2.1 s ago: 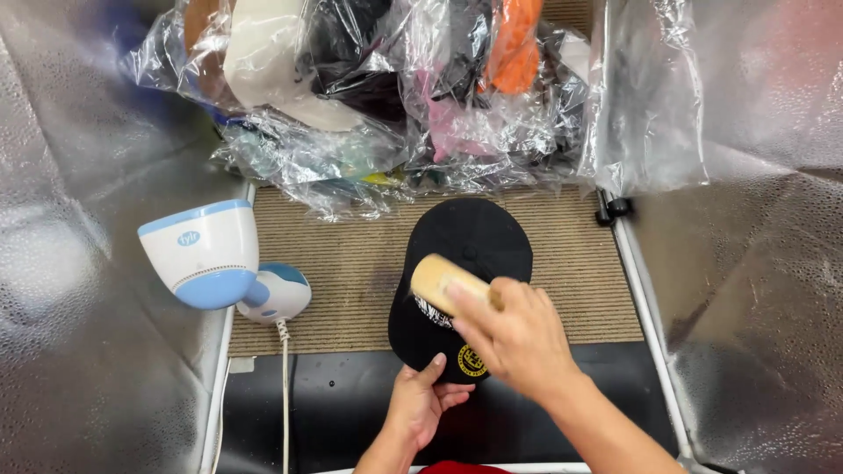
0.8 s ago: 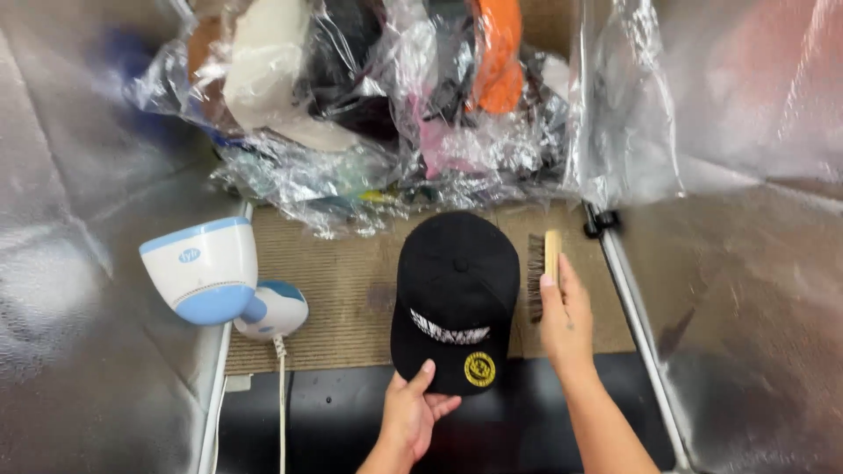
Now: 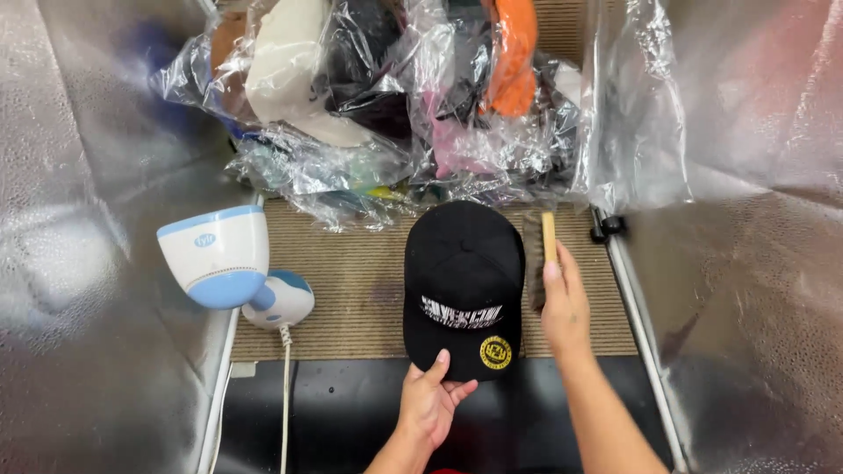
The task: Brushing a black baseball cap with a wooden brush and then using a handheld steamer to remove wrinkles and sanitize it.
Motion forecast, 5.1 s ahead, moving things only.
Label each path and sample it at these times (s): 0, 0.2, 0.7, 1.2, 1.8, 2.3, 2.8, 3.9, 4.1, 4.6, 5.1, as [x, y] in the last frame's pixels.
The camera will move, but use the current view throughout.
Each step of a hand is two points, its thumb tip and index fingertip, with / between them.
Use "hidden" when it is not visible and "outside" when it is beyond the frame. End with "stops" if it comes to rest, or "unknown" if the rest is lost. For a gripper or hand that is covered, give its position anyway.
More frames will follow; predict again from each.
black baseball cap: [462, 290] [460, 291] [463, 285] [461, 292] [463, 294] [463, 295] [464, 293] [464, 287] [468, 292] [516, 263] [444, 358]
wooden brush: [545, 257] [545, 300] [432, 376] [596, 368] [592, 371] [587, 364] stops
round black hat form: hidden hidden hidden hidden hidden hidden hidden hidden [465, 222] [518, 195] [512, 235]
left hand: [446, 350]/[443, 343] [440, 352]/[440, 346] [437, 363]/[452, 364] [435, 364]/[419, 385] [406, 355]/[402, 351] [422, 261]/[402, 279] [430, 221]/[401, 229] [416, 237]/[385, 229] [429, 267]/[409, 263] [478, 240]/[464, 244] [398, 337]/[377, 302]
right hand: [552, 265]/[558, 244] [547, 305]/[562, 289] [439, 404]/[429, 372] [612, 374]/[605, 364] [590, 333]/[592, 326] [502, 253]/[517, 264] [494, 227]/[500, 231] [515, 233]/[529, 227] [504, 274]/[524, 264] [570, 237]/[585, 236] [494, 312]/[481, 293]

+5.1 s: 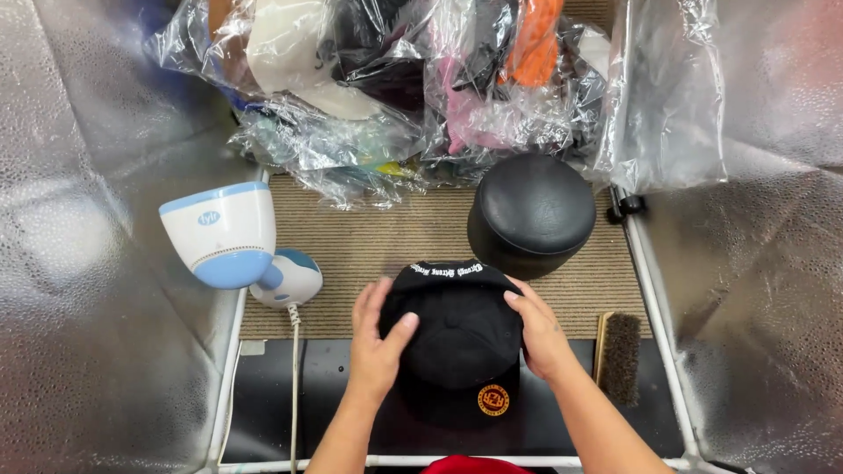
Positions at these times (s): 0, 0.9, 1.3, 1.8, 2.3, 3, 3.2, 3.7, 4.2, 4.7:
black baseball cap: [454, 340] [461, 380] [458, 355] [452, 339] [456, 344] [454, 366] [455, 362] [438, 318] [448, 339] [452, 328]
left hand: [409, 319]/[387, 283] [463, 304]/[455, 297] [448, 267]/[436, 274] [462, 252]/[449, 256] [397, 306]/[408, 295] [381, 301]/[387, 310] [382, 297]/[388, 305] [390, 331]/[395, 302] [396, 330]/[389, 304] [385, 339]/[373, 289]
right hand: [509, 296]/[495, 275] [511, 305]/[486, 310] [524, 307]/[483, 304] [501, 301]/[470, 303] [509, 293]/[475, 297] [528, 315]/[509, 315] [529, 313]/[514, 314] [392, 392]/[379, 351] [504, 318]/[502, 301] [517, 310]/[507, 297]

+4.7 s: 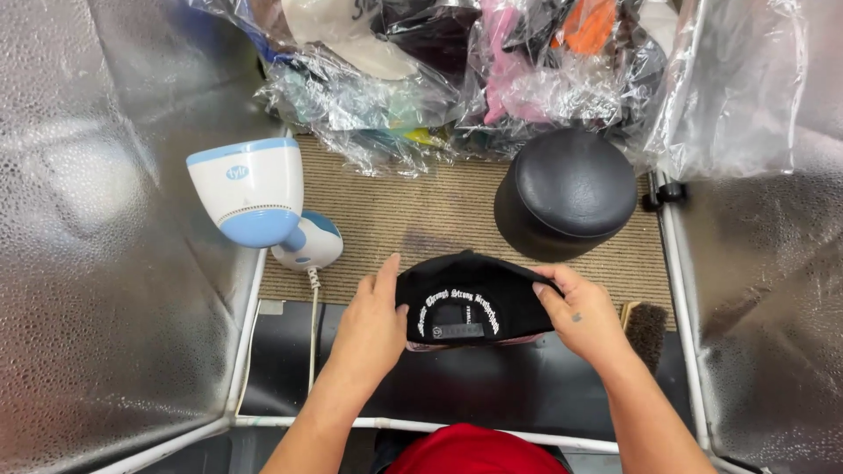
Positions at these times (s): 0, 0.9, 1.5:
black baseball cap: [472, 302] [473, 302] [477, 331]
left hand: [405, 308]/[395, 257] [477, 332]/[483, 332] [451, 260]/[452, 253]
right hand: [541, 288]/[531, 274] [496, 305]/[464, 297] [527, 289]/[499, 277]

